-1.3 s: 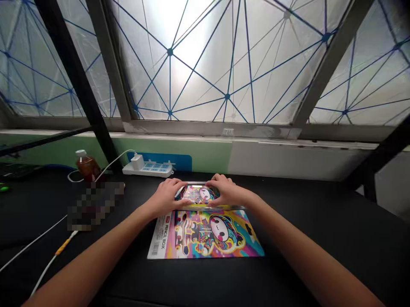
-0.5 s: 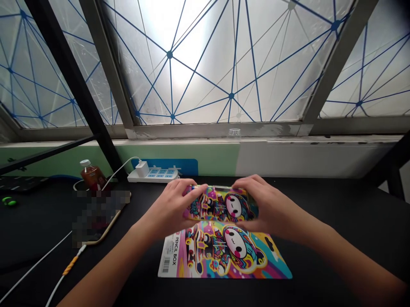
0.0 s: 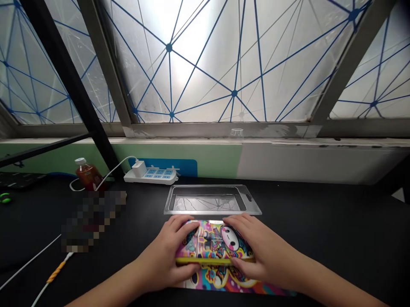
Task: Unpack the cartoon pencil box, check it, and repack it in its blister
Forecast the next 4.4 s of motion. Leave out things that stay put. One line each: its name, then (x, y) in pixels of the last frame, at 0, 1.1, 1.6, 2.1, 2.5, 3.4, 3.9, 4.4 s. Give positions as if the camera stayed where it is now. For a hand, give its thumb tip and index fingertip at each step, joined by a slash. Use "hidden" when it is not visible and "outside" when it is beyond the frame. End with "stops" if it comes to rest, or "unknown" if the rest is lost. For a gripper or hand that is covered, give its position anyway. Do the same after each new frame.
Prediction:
green cartoon pencil box: (213, 242) (220, 228) (214, 223) (218, 225) (218, 225) (216, 222) (218, 226) (213, 226)
left hand: (190, 263)/(201, 225) (201, 246)/(202, 201) (183, 219)/(184, 185) (193, 230)/(199, 216) (192, 233)/(195, 203) (169, 199)/(189, 197) (193, 245)/(199, 204) (191, 239)/(196, 205)
right hand: (236, 262)/(223, 224) (227, 253)/(221, 214) (228, 241)/(224, 211) (227, 270)/(237, 284) (241, 219)/(246, 222) (247, 219)/(240, 205) (239, 231)/(235, 205) (239, 234)/(231, 227)

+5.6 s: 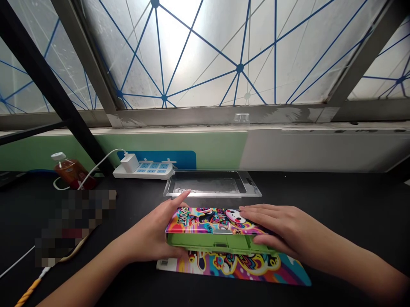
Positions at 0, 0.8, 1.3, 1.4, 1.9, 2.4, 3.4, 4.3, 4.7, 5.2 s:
green cartoon pencil box: (220, 229) (223, 227) (224, 225) (223, 225) (222, 225) (223, 225) (216, 218) (221, 250) (231, 210) (222, 221)
clear plastic blister tray: (211, 184) (211, 184) (211, 184) (211, 184) (211, 184) (211, 184) (211, 184) (221, 199) (226, 239) (223, 230)
left hand: (185, 257)/(188, 191) (173, 205)/(183, 200) (187, 215)/(188, 184) (195, 233)/(189, 186) (190, 266)/(193, 193) (183, 244)/(192, 194) (188, 229)/(196, 206) (176, 209)/(177, 214) (186, 228)/(193, 219) (183, 232)/(187, 199)
right hand: (254, 235)/(237, 216) (265, 198)/(266, 201) (252, 201)/(251, 174) (250, 206)/(251, 175) (252, 224)/(244, 186) (252, 248)/(246, 192) (239, 232)/(230, 215) (251, 276)/(232, 230) (253, 235)/(245, 199) (243, 242)/(234, 211)

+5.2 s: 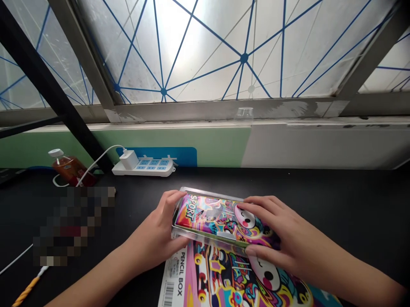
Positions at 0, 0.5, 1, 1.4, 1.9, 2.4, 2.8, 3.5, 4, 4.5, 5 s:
green cartoon pencil box: (224, 220) (225, 217) (224, 217) (224, 212) (231, 220) (232, 215) (233, 210) (233, 226) (224, 210) (210, 194) (205, 198)
clear plastic blister tray: (225, 229) (228, 223) (229, 223) (229, 219) (236, 227) (236, 227) (237, 231) (239, 230) (232, 212) (217, 195) (212, 200)
cartoon printed backing card: (240, 270) (240, 270) (240, 270) (240, 270) (240, 270) (240, 270) (240, 270) (240, 270) (240, 270) (240, 269) (265, 278)
left hand: (184, 230)/(187, 196) (192, 240)/(193, 211) (193, 228)/(194, 207) (191, 225)/(191, 193) (194, 230)/(194, 196) (192, 228)/(192, 194) (187, 209)/(190, 191) (191, 221)/(196, 196) (192, 229)/(194, 199) (187, 214)/(190, 190) (177, 204)/(181, 199)
right hand: (246, 241)/(236, 209) (254, 216)/(242, 210) (259, 234)/(245, 206) (264, 221)/(248, 211) (265, 238)/(251, 208) unknown

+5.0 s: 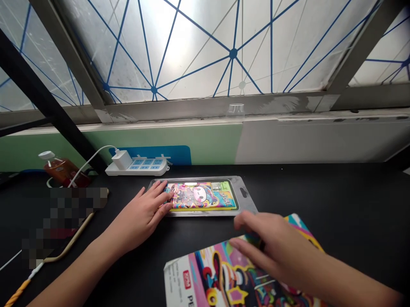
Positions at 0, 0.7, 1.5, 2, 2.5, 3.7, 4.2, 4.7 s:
green cartoon pencil box: (197, 195) (187, 209) (183, 214) (183, 214) (190, 224) hidden hidden hidden
clear plastic blister tray: (202, 197) (188, 211) (186, 216) (184, 216) (187, 227) hidden hidden hidden
cartoon printed backing card: (253, 271) (288, 214) (291, 209) (284, 211) (260, 220) (249, 227) (243, 238) (242, 238)
left hand: (168, 202)/(173, 197) (181, 218)/(184, 211) (182, 225)/(187, 210) (183, 243)/(188, 212) (209, 271)/(208, 218) (179, 202)/(178, 186) (183, 204)/(180, 211) (180, 199)/(170, 216)
right hand: (233, 235)/(240, 234) (261, 190)/(281, 200) (264, 182)/(272, 190) (257, 184)/(266, 192) (242, 187)/(246, 194) (236, 226)/(229, 205) (236, 208)/(247, 210) (243, 197)/(262, 210)

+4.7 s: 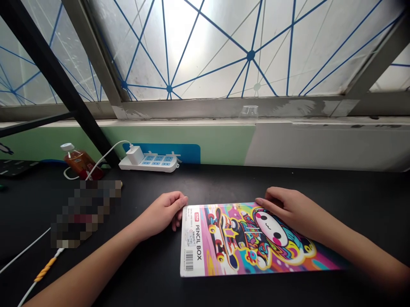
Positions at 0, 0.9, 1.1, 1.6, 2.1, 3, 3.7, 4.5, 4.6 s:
green cartoon pencil box: hidden hidden hidden hidden (219, 194) (219, 206) (223, 201) (222, 208) (221, 211)
clear plastic blister tray: hidden hidden hidden hidden (226, 198) (224, 208) (226, 199) (222, 210) (221, 213)
cartoon printed backing card: (253, 237) (239, 225) (232, 212) (226, 199) (223, 201) (221, 227) (221, 178) (221, 196) (219, 198)
left hand: (193, 196)/(182, 211) (186, 190)/(178, 204) (186, 193)/(178, 194) (180, 188)/(169, 188) (171, 187)/(166, 190) (181, 221)/(189, 185) (184, 199)/(171, 164) (183, 213)/(182, 196) (183, 219)/(187, 195)
right hand: (254, 198)/(272, 212) (266, 203)/(269, 203) (260, 187)/(263, 191) (264, 204)/(253, 190) (258, 200)/(252, 188) (262, 223)/(249, 187) (256, 217)/(257, 184) (269, 220)/(260, 198) (269, 222)/(257, 198)

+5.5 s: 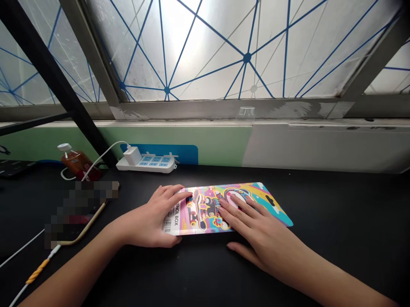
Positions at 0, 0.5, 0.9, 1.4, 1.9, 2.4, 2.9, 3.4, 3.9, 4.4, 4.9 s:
green cartoon pencil box: (196, 208) (186, 205) (204, 204) (224, 203) (209, 201) (199, 198) (211, 190) (224, 199) (216, 198) (216, 195) (210, 194)
clear plastic blister tray: (195, 212) (185, 211) (174, 194) (221, 204) (211, 203) (205, 200) (217, 190) (231, 200) (221, 199) (223, 197) (223, 194)
cartoon printed backing card: (224, 207) (255, 206) (259, 208) (296, 210) (290, 206) (306, 203) (279, 260) (243, 255) (231, 252) stops
left hand: (175, 238)/(193, 194) (185, 235)/(191, 189) (211, 231)/(208, 189) (213, 225)/(206, 193) (193, 201)/(186, 191) (186, 199)/(182, 190) (184, 194)/(194, 186) (188, 198)/(200, 195) (194, 204)/(200, 194) (200, 245)/(205, 194) (188, 195)/(190, 174)
right hand: (230, 238)/(216, 211) (238, 235)/(236, 209) (225, 229)/(212, 205) (248, 221)/(253, 204) (256, 209)/(245, 199) (282, 213)/(258, 200) (230, 283)/(214, 254) (188, 279)/(182, 237) (225, 198)/(224, 195) (222, 205)/(221, 184) (223, 204)/(223, 185)

